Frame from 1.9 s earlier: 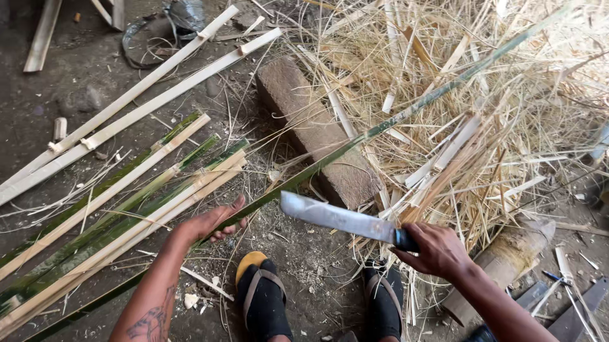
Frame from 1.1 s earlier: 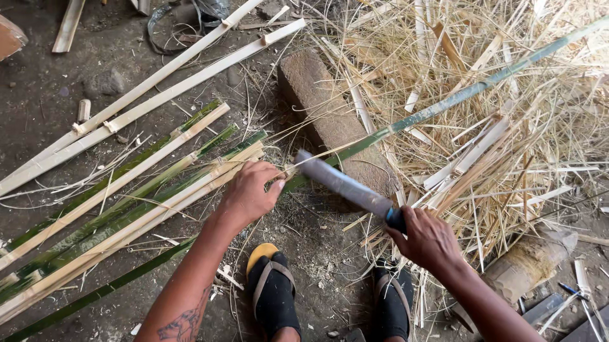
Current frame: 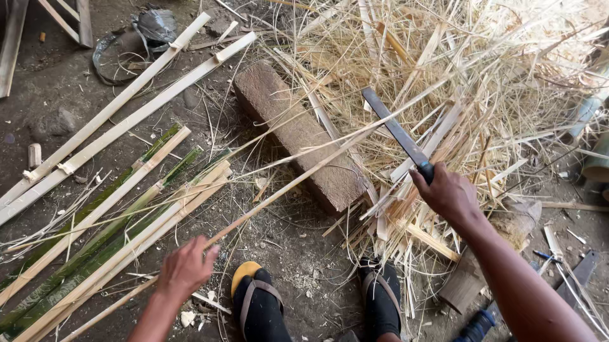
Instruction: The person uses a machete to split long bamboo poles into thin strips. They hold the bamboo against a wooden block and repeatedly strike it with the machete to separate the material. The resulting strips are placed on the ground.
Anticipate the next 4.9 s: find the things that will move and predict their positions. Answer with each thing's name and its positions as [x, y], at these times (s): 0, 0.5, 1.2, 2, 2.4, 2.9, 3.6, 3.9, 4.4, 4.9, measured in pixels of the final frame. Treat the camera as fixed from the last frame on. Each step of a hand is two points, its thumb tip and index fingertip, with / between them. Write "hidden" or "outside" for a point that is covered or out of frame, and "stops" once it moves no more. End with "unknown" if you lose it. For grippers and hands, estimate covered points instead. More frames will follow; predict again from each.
machete with dark handle: [400, 135] [330, 178] [388, 151] [344, 161] [409, 118] [380, 149] [338, 168] [448, 114] [376, 160] [425, 114]
long green-backed bamboo strip: [295, 182] [304, 181] [297, 187] [294, 177] [274, 181] [285, 180] [290, 188] [280, 195] [291, 191] [267, 197]
left hand: [215, 246]/[209, 248] [282, 202]/[276, 211] [226, 239]/[216, 248] [252, 221]/[245, 233] [196, 240]/[192, 248] [244, 215]/[235, 223] [229, 235]/[227, 246] [195, 255]/[199, 258] [218, 242]/[216, 249] [175, 263]/[171, 263]
right hand: [418, 175]/[438, 181] [356, 227]/[375, 226] [413, 195]/[427, 197] [372, 204]/[388, 205] [433, 156]/[456, 161] [403, 194]/[423, 188] [376, 211]/[394, 213] [446, 160]/[462, 173] [397, 196]/[414, 200] [430, 158]/[449, 173]

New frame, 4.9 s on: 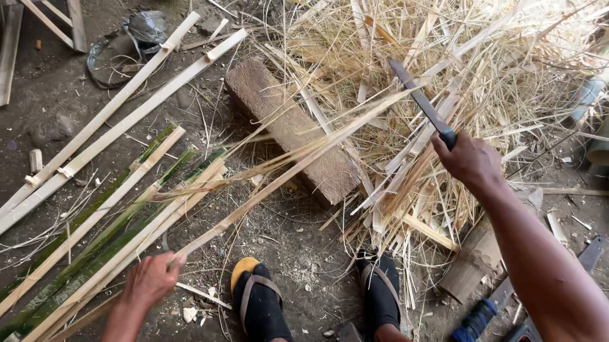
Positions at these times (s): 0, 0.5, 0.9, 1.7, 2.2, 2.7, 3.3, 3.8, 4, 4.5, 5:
machete with dark handle: [422, 101] [329, 176] [371, 132] [321, 187] [324, 176] [341, 149] [294, 210] [302, 204] [389, 116] [300, 209] [381, 128]
long green-backed bamboo strip: [266, 191] [282, 181] [270, 192] [249, 203] [273, 195] [262, 201] [269, 195] [279, 189] [268, 191] [282, 188] [258, 206]
left hand: [178, 259]/[174, 259] [278, 185]/[277, 195] [255, 200]/[255, 212] [229, 222]/[219, 239] [261, 203]/[259, 216] [244, 213]/[245, 220] [252, 203]/[248, 215] [256, 208]/[256, 214] [237, 214]/[239, 218] [255, 209]/[253, 219] [228, 226]/[229, 228]
right hand: [428, 146]/[448, 160] [369, 208]/[387, 198] [388, 179]/[407, 182] [365, 215]/[380, 211] [358, 222]/[372, 222] [370, 196]/[388, 202] [340, 233]/[358, 224] [345, 233]/[362, 224] [411, 162]/[429, 165] [345, 238]/[363, 224] [394, 181]/[413, 185]

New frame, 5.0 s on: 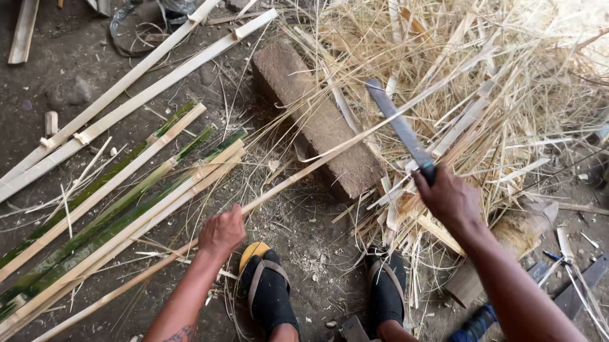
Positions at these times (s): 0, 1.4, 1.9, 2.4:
machete with dark handle: [401, 128] [395, 137] [374, 147] [336, 175]
long green-backed bamboo strip: [266, 197] [269, 181] [240, 206] [236, 216]
left hand: [235, 214]/[236, 216] [308, 171]/[303, 178] [225, 220]/[222, 227] [223, 223]/[221, 230]
right hand: [409, 183]/[427, 188] [409, 182]/[425, 193] [400, 193]/[413, 195] [371, 217]/[386, 218]

